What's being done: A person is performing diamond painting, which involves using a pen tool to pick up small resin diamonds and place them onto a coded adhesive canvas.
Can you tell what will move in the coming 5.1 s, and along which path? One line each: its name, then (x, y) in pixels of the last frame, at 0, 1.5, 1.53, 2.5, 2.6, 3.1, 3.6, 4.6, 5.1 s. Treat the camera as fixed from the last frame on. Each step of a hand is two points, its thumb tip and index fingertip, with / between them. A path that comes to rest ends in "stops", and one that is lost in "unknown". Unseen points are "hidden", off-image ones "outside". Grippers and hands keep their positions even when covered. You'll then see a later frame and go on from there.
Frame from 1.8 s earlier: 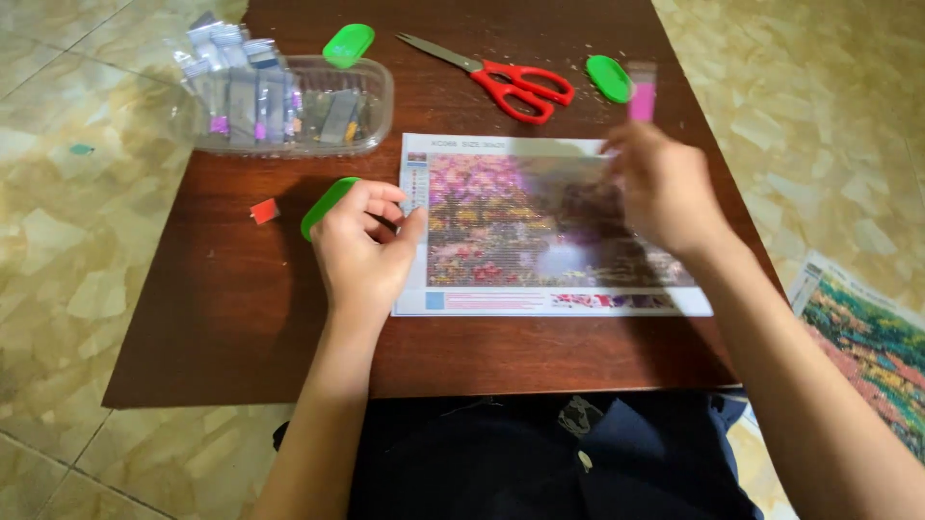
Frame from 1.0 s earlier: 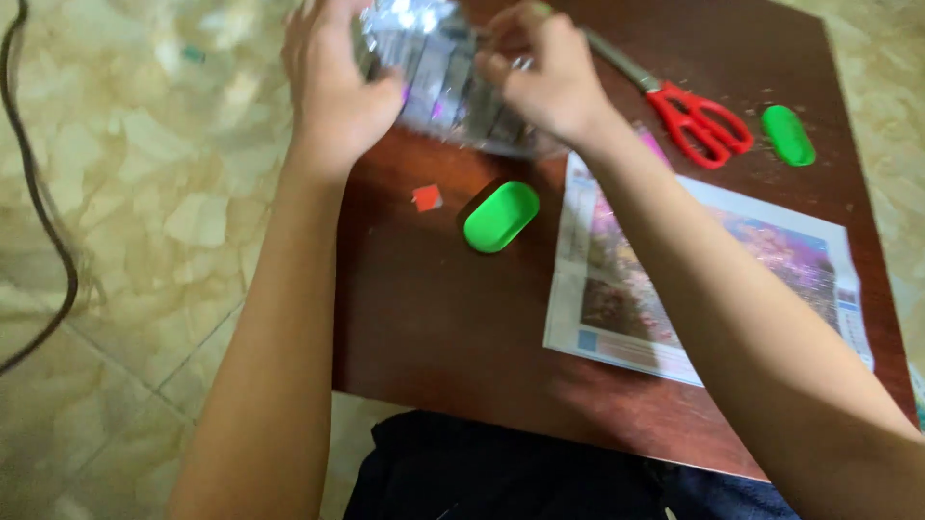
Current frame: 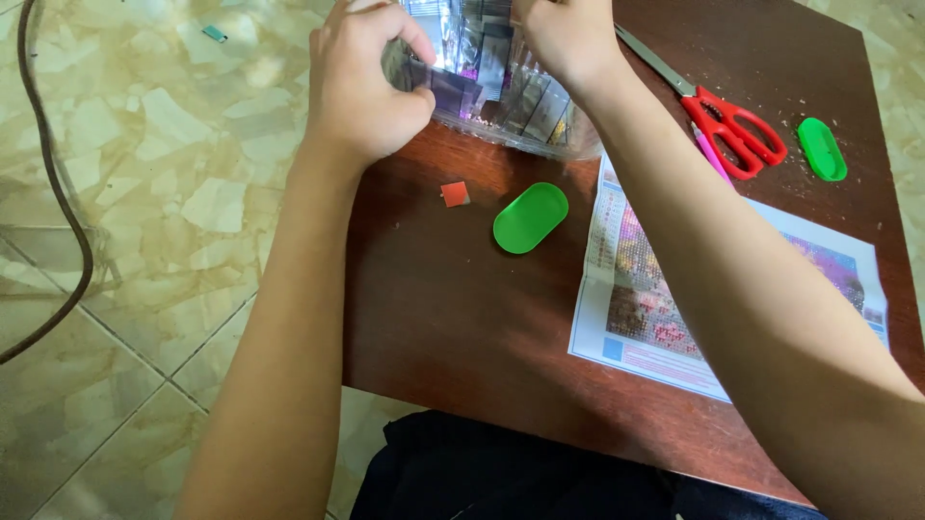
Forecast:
small bag of brown diamonds: hidden (666, 160) (664, 160) (705, 194) (688, 196) (555, 180) stops
left hand: (416, 90)/(422, 64) (667, 128)/(684, 112) (663, 121)/(681, 99) outside outside (517, 199)/(515, 174) (527, 199)/(525, 184) (523, 194)/(515, 173) (525, 197)/(516, 182)
right hand: outside/(502, 4) (665, 180)/(616, 183) (666, 188)/(622, 186) (710, 238)/(686, 221) (693, 234)/(681, 226) (564, 198)/(578, 165) (564, 202)/(580, 166) (556, 203)/(573, 169) (562, 196)/(578, 169)

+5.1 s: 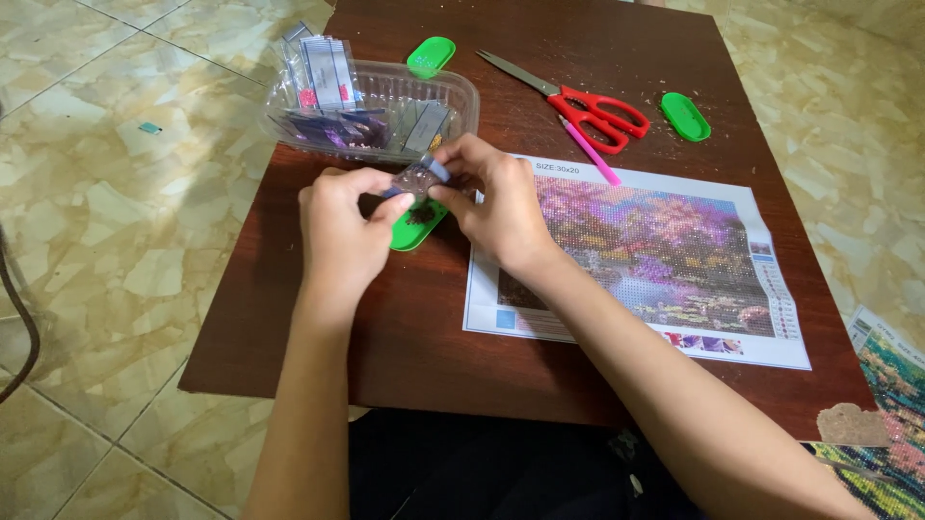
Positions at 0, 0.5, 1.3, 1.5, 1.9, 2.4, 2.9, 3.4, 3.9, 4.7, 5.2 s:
small bag of brown diamonds: (419, 179) (418, 178) (412, 173) (414, 174) (418, 174) (459, 148) (469, 199) (490, 90) (415, 125) (407, 134) (333, 58)
small stack of diamond bags: (425, 127) (425, 127) (425, 127) (425, 127) (425, 127) (425, 127) (425, 127) (425, 127) (425, 127) (417, 142) (342, 66)
left hand: (405, 200)/(393, 188) (410, 202)/(401, 187) (399, 203)/(387, 192) (399, 201)/(389, 190) (404, 202)/(392, 190) (378, 183)/(385, 177) (449, 192)/(466, 186) (422, 86)/(433, 71) (392, 81)/(387, 100) (393, 118)/(398, 99) (270, 70)/(255, 70)
right hand: (429, 191)/(433, 164) (430, 194)/(433, 164) (418, 190)/(424, 164) (421, 190)/(429, 163) (428, 190)/(437, 165) (462, 161)/(469, 165) (497, 205)/(485, 213) (519, 110)/(519, 106) (435, 133)/(433, 121) (421, 140)/(406, 107) (357, 56)/(348, 30)

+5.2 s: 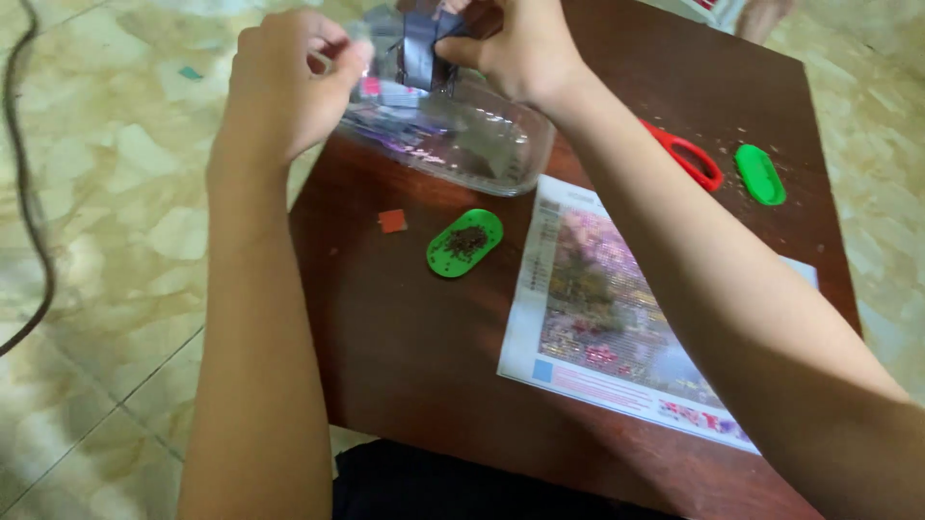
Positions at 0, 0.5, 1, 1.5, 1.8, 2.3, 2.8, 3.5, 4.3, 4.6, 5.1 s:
pink diamond pen: (667, 190) (667, 190) (667, 190) (674, 195) (792, 224) outside outside outside outside outside outside
small bag of brown diamonds: (426, 49) (385, 58) hidden hidden hidden hidden hidden hidden hidden hidden hidden
small stack of diamond bags: (429, 55) (416, 39) stops
diamond painting canvas: (665, 315) (665, 315) (665, 315) (665, 315) (689, 306) (671, 301) (676, 301) (698, 316) (769, 351) (815, 380) (815, 380)
clear plastic cover film: (665, 315) (665, 315) (665, 315) (665, 315) (683, 303) (658, 294) (661, 288) (703, 271) (705, 300) (708, 331) (685, 353)
left hand: (360, 54)/(342, 50) (309, 70)/(305, 58) (482, 213)/(484, 198) (591, 280)/(616, 240) (608, 255)/(630, 225) (674, 224)/(664, 176) (677, 239)/(675, 185) (680, 247)/(697, 231) (680, 311)/(693, 305) (652, 343)/(681, 348) (738, 408)/(694, 391)
right hand: (450, 50)/(449, 21) (420, 90)/(433, 64) (670, 203)/(688, 197) (684, 214)/(704, 201) (790, 253)/(777, 246) outside (922, 337)/outside (908, 345)/outside outside outside outside

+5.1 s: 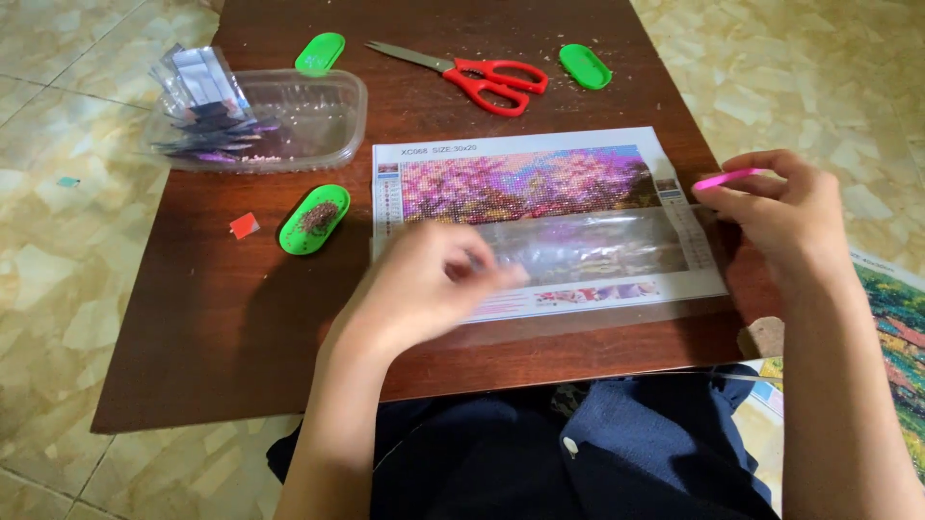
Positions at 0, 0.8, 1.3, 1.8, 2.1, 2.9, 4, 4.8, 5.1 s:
pink diamond pen: (728, 179) (702, 130) (708, 137) (714, 144) (712, 143) (592, 232) (591, 235) (610, 161) (589, 158)
green oval tray: (314, 220) (314, 220) (314, 220) (314, 220) (314, 220) (314, 220) (479, 181) (510, 205) (511, 205)
clear plastic cover film: (564, 266) (560, 270) (555, 273) (554, 277) (554, 278) (532, 280) stops
left hand: (518, 279)/(494, 283) (456, 249)/(434, 225) (476, 255)/(453, 218) (471, 256)/(450, 225) (471, 258)/(449, 224) (406, 240)/(377, 208) (485, 205)/(462, 145) (514, 226)/(500, 170) (510, 227)/(501, 175)
right hand: (710, 194)/(727, 169) (673, 153)/(685, 139) (667, 141)/(688, 119) (674, 140)/(692, 121) (676, 138)/(689, 121) (551, 249)/(560, 227) (553, 254)/(559, 235) (585, 154)/(569, 140) (562, 150)/(551, 173)

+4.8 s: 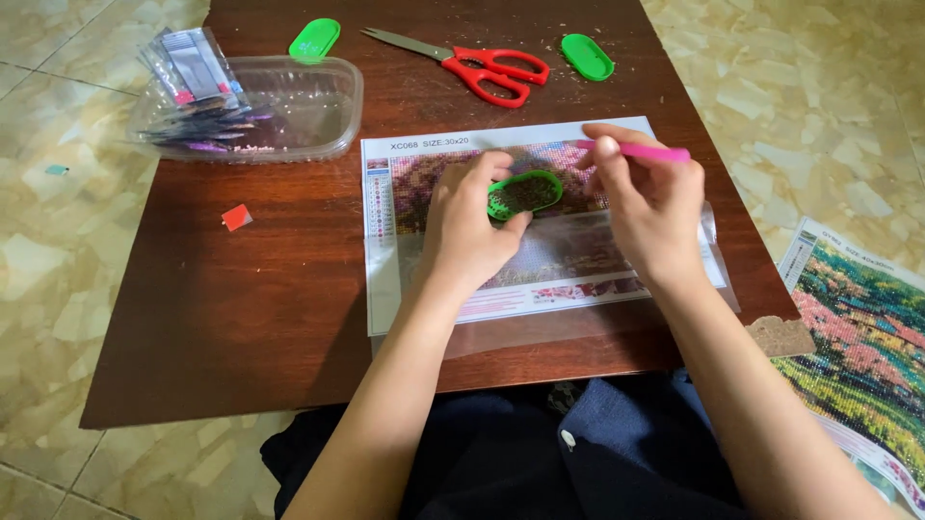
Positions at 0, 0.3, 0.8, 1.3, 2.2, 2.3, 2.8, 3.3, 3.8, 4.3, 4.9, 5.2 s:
pink diamond pen: (632, 150) (609, 147) (594, 151) (646, 127) (650, 130) (688, 125) (679, 136) (665, 141) (708, 135) (643, 197) stops
green oval tray: (523, 195) (522, 195) (522, 197) (521, 196) (519, 197) (520, 197) (520, 197) (520, 198) (521, 198) (523, 200) (523, 201) (499, 182)
left hand: (526, 218)/(513, 158) (521, 218)/(514, 163) (524, 219)/(514, 167) (524, 219)/(513, 168) (524, 219)/(512, 168) (525, 219)/(511, 170) (523, 221)/(511, 169) (525, 219)/(512, 170) (525, 220)/(513, 170) (527, 220)/(514, 172) (527, 223)/(514, 175) (511, 200)/(491, 155)
right hand: (606, 143)/(588, 128) (581, 138)/(568, 163) (566, 147)/(561, 171) (611, 123)/(599, 151) (622, 119)/(608, 144) (660, 110)/(643, 132) (645, 134)/(645, 153) (636, 136)/(633, 152) (683, 120)/(664, 130) (622, 181)/(612, 177) (623, 185)/(615, 188) (620, 197)/(617, 188)

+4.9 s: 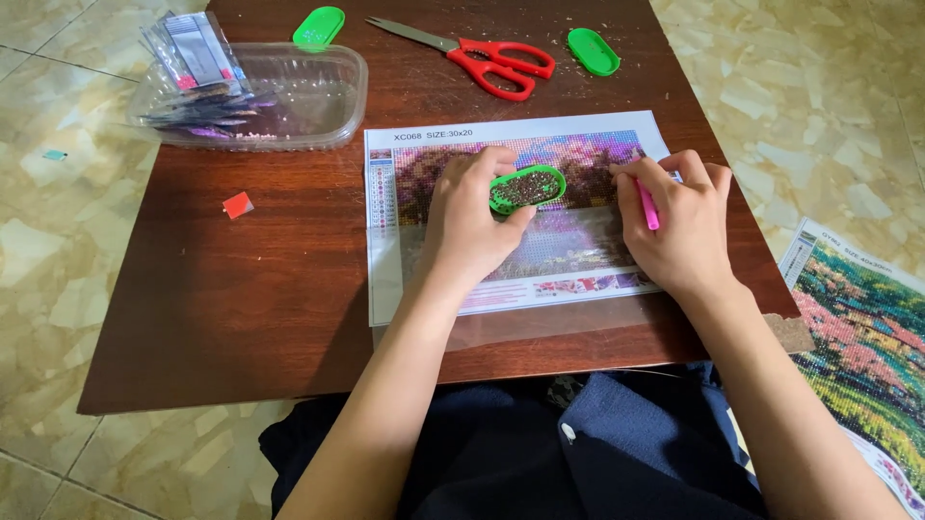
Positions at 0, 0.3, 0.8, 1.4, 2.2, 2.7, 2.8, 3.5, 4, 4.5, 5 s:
green oval tray: (526, 189) (502, 170) (411, 186) (406, 193) (402, 194) (402, 199) (398, 198) (377, 194) stops
left hand: (529, 213)/(517, 164) (513, 190)/(494, 144) (426, 209)/(391, 172) (423, 218)/(383, 179) (420, 219)/(381, 182) (417, 226)/(379, 184) (415, 223)/(376, 187) (396, 217)/(354, 189) (393, 214)/(352, 190) (393, 214)/(351, 190) (389, 222)/(350, 188)
right hand: (626, 177)/(618, 180) (623, 188)/(620, 179) (615, 194)/(628, 182) (610, 202)/(622, 186) stops

